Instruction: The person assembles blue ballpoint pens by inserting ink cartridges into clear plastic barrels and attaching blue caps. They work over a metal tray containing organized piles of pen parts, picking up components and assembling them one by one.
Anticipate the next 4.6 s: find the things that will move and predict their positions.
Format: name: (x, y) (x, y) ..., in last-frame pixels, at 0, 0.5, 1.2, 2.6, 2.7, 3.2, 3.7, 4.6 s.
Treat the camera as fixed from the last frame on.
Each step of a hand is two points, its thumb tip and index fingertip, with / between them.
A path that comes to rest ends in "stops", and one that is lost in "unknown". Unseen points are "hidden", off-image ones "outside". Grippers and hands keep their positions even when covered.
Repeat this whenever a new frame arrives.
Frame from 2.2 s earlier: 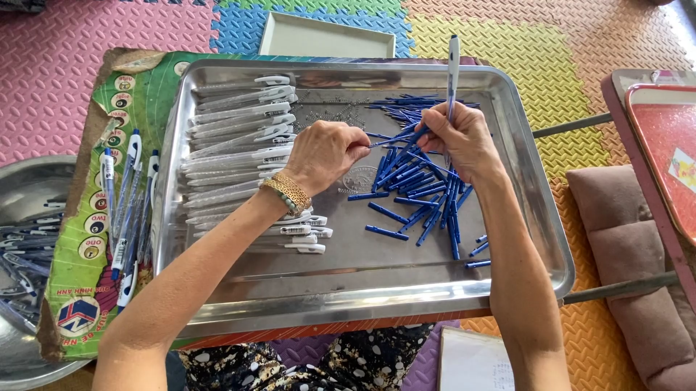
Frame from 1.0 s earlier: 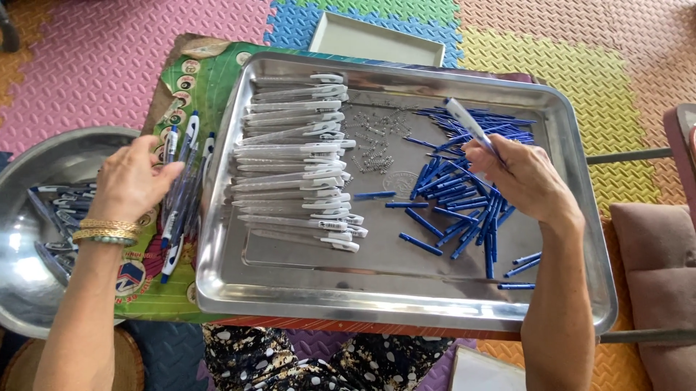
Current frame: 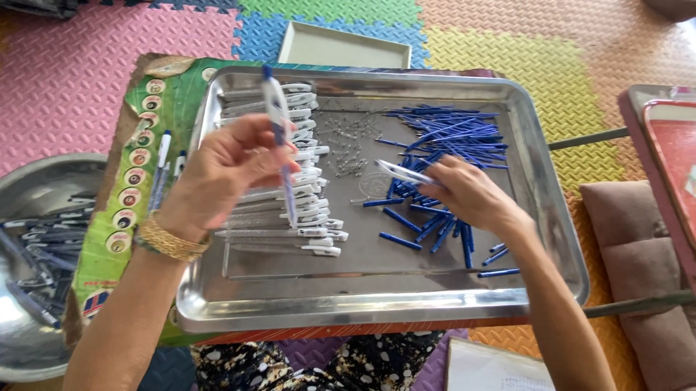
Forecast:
blue and white ballpoint pen: (413, 177) (451, 139) (426, 193) (443, 173) (438, 175) (436, 177) (401, 237) (434, 176)
blue and white ballpoint pen: (281, 147) (336, 176) (330, 171) (348, 191) (351, 193) (354, 201) stops
left hand: (285, 157)/(292, 135) (338, 166)/(350, 148) (333, 165)/(343, 147) (352, 189)/(361, 173) (354, 193)/(363, 175) (362, 201)/(367, 181) stops
right hand: (423, 189)/(434, 189) (406, 158)/(403, 178) (429, 200)/(418, 194) (376, 187)/(388, 177) (372, 183)/(385, 176) (367, 184)/(377, 180) (362, 199)/(362, 204) (369, 181)/(376, 177)

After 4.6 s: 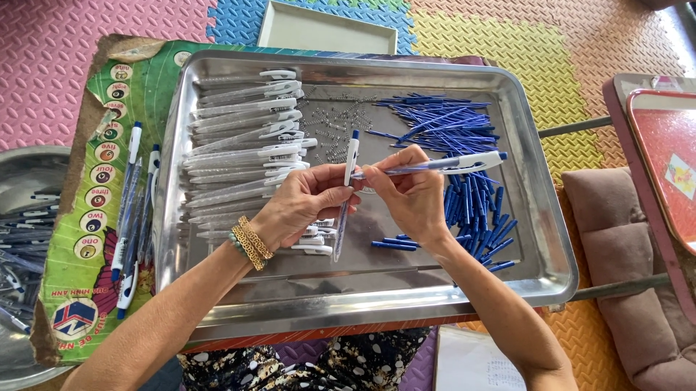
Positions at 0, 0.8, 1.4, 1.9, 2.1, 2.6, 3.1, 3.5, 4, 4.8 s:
blue and white ballpoint pen: (430, 167) (439, 139) (422, 129) (516, 129) (490, 161) (439, 127) (437, 127) (447, 121) (479, 104) (498, 101)
blue and white ballpoint pen: (346, 195) (350, 208) (351, 220) (339, 227) (344, 210) (350, 136) (278, 90) hidden hidden hidden
left hand: (352, 190)/(360, 171) (357, 207)/(370, 192) (359, 219)/(377, 203) (354, 226)/(373, 204) (354, 217)/(371, 196) (335, 125)/(349, 133) (298, 90)/(279, 105) (247, 175)/(255, 160) (123, 168)/(108, 141) (132, 179)/(115, 188)
right hand: (361, 172)/(369, 169) (399, 146)/(389, 129) (383, 157)/(381, 175) (498, 140)/(488, 158) (461, 170)/(463, 163) (407, 147)/(398, 145) (427, 133)/(432, 136) (433, 119)/(441, 142) (478, 110)/(480, 96) (479, 98)/(467, 102)

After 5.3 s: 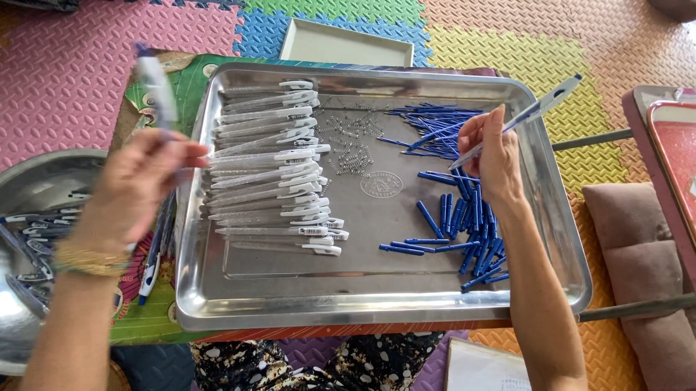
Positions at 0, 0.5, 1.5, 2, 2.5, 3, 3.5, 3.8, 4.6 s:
blue and white ballpoint pen: (517, 119) (469, 176) (449, 183) (439, 181) (418, 221) (438, 142) (429, 131) (412, 154) (493, 125)
blue and white ballpoint pen: (166, 125) (361, 190) (359, 199) (356, 202) (353, 202) (368, 217) (372, 215) (365, 222) (352, 202)
left hand: (179, 151)/(191, 152) (366, 189)/(377, 172) (368, 203)/(373, 177) (368, 201)/(371, 181) (364, 197)/(369, 181) (368, 217)/(385, 193) (374, 218)/(383, 180) (367, 226)/(380, 188) (355, 204)/(366, 188)
right hand: (498, 111)/(457, 139) (398, 175)/(400, 168) (371, 181)/(375, 179) (369, 183)/(374, 182) (367, 195)/(372, 192) (402, 165)/(388, 162) (403, 151)/(391, 167) (396, 165)/(402, 189) (476, 142)/(469, 161)

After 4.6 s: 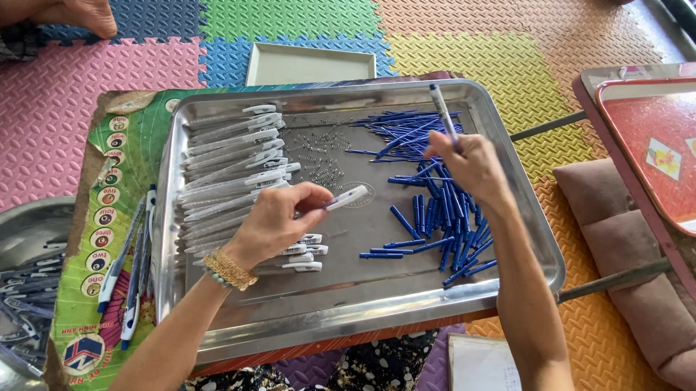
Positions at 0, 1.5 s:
blue and white ballpoint pen: (447, 123) (386, 144)
blue and white ballpoint pen: (315, 213) (226, 149)
left hand: (326, 214)/(335, 197) (239, 164)/(245, 148)
right hand: (434, 140)/(431, 159) (380, 158)/(376, 165)

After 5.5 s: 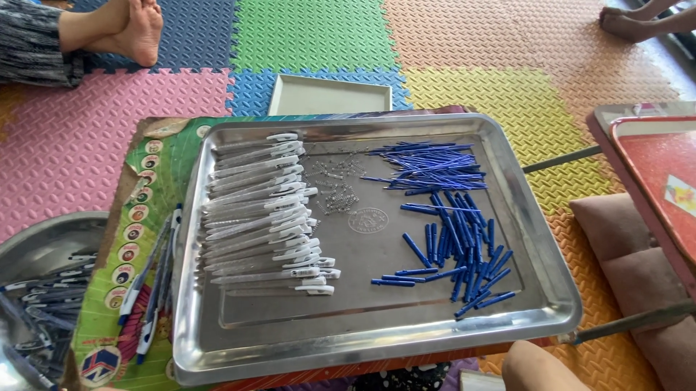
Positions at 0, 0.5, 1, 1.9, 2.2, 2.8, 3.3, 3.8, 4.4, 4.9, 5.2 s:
blue and white ballpoint pen: hidden hidden (581, 251) (380, 211) (416, 186) (400, 194) (453, 192) (426, 199) (420, 206) (416, 204) (399, 252)
blue and white ballpoint pen: (148, 264) (148, 264) (165, 267) (299, 218) (363, 217) (362, 223) (341, 218) (345, 223) (350, 227) stops

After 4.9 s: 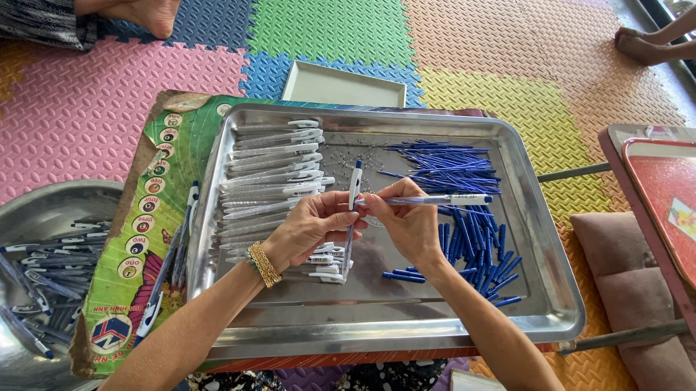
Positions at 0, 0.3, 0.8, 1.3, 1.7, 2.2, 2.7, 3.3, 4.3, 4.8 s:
blue and white ballpoint pen: (424, 200) (401, 247) (430, 163) (490, 122) (496, 201) (418, 179) (408, 190) (476, 156) (314, 253) (360, 216)
blue and white ballpoint pen: (351, 219) (350, 219) (349, 227) (346, 229) (335, 223) (367, 180) (275, 184) hidden hidden hidden
blue and white ballpoint pen: (157, 288) (157, 288) (157, 288) (157, 288) (157, 288) (157, 288) (157, 288) (157, 288) (195, 203) (324, 183)
left hand: (357, 216)/(364, 199) (360, 215)/(362, 200) (359, 223)/(371, 214) (363, 230)/(371, 214) (350, 226)/(360, 213) (381, 194)/(383, 195) (283, 190)/(284, 190) (181, 230)/(172, 206) (183, 179)/(185, 151) (332, 191)/(335, 168)
right hand: (367, 200)/(372, 197) (358, 213)/(358, 216) (391, 178)/(378, 177) (462, 134)/(450, 158) (473, 210)/(483, 199) (398, 184)/(388, 195) (420, 183)/(407, 174) (469, 159)/(473, 146) (325, 247)/(303, 222) (335, 228)/(326, 230)

